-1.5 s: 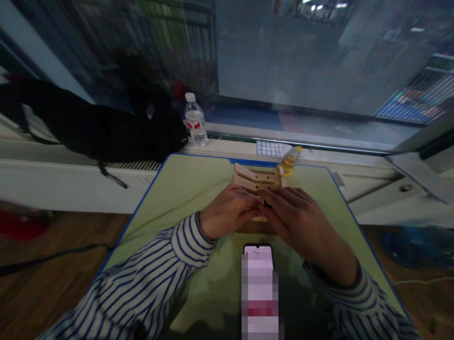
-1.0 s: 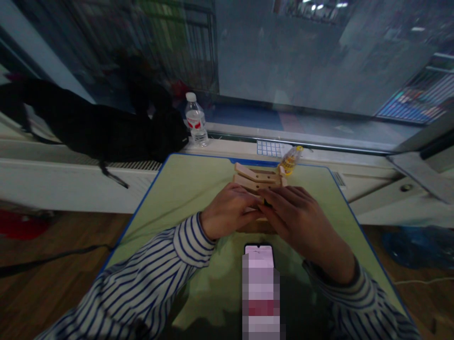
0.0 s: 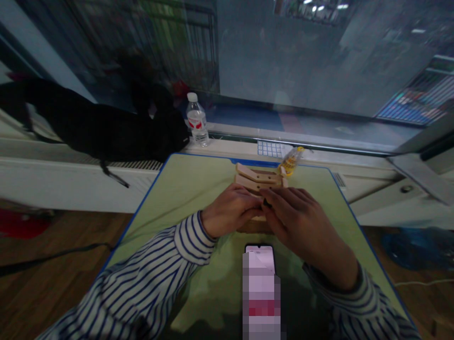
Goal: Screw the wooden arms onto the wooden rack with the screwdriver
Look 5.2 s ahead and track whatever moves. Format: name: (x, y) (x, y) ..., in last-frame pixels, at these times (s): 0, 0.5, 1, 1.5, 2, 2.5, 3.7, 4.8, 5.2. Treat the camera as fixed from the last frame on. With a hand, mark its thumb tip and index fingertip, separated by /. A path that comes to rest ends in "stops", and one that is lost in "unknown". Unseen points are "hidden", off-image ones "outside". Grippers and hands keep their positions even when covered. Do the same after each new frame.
left hand: (267, 211)/(267, 213) (264, 215)/(263, 212) (265, 212)/(267, 210) (264, 212)/(263, 215) (264, 212)/(264, 210) (264, 213)/(258, 213) stops

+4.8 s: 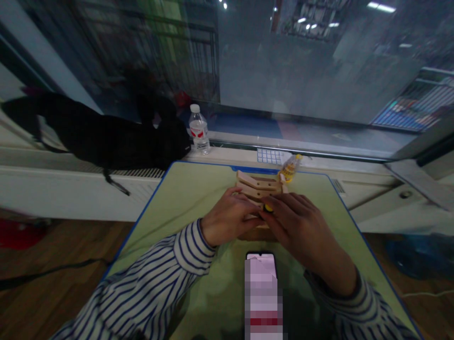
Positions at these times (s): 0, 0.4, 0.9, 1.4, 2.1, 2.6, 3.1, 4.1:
left hand: (265, 223)/(262, 223) (264, 222)/(262, 220) (262, 220)/(265, 220) (267, 221)/(262, 221) (263, 219)/(262, 222) (265, 222)/(261, 222) (263, 220)/(263, 220) (242, 226)/(253, 207)
right hand: (264, 216)/(260, 203) (268, 216)/(256, 203) (263, 215)/(258, 205) (263, 216)/(258, 202) (265, 216)/(258, 203) (266, 216)/(259, 202) (269, 216)/(260, 203) (272, 221)/(260, 207)

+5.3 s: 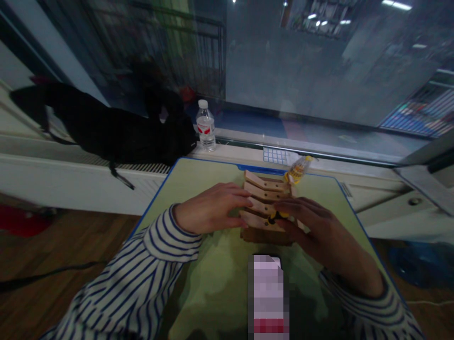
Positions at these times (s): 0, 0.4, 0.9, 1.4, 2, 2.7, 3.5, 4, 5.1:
left hand: (248, 225)/(262, 208) (250, 226)/(268, 207) (249, 225)/(262, 206) (277, 228)/(273, 215) (276, 221)/(272, 218) (276, 222)/(270, 219) (272, 222)/(270, 222) (275, 223)/(271, 220) (275, 224)/(272, 220)
right hand: (281, 224)/(271, 211) (291, 224)/(277, 208) (286, 224)/(276, 212) (281, 220)/(272, 206) (281, 221)/(268, 208) (276, 223)/(269, 204) stops

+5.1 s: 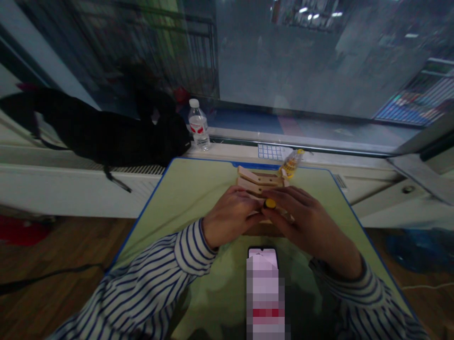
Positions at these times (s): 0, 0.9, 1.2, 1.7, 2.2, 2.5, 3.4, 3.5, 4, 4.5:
left hand: (268, 217)/(265, 214) (266, 217)/(265, 214) (267, 218)/(265, 215) (266, 217)/(261, 217) (263, 220)/(264, 214) (241, 204)/(245, 195) (238, 218)/(252, 210) (238, 218)/(252, 211) (237, 216)/(239, 218) (236, 217)/(238, 215)

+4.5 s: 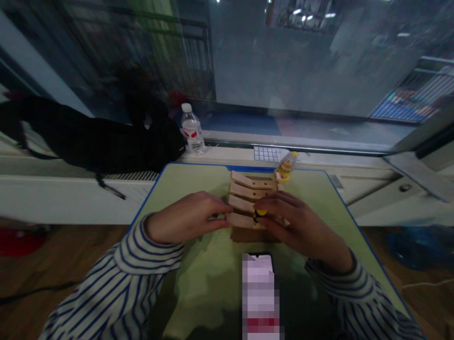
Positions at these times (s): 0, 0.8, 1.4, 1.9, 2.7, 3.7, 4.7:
right hand: (263, 224)/(252, 214) (268, 221)/(262, 207) (266, 224)/(266, 212) (268, 223)/(256, 204) (266, 224)/(258, 207) (265, 224)/(260, 211) (271, 220)/(260, 207)

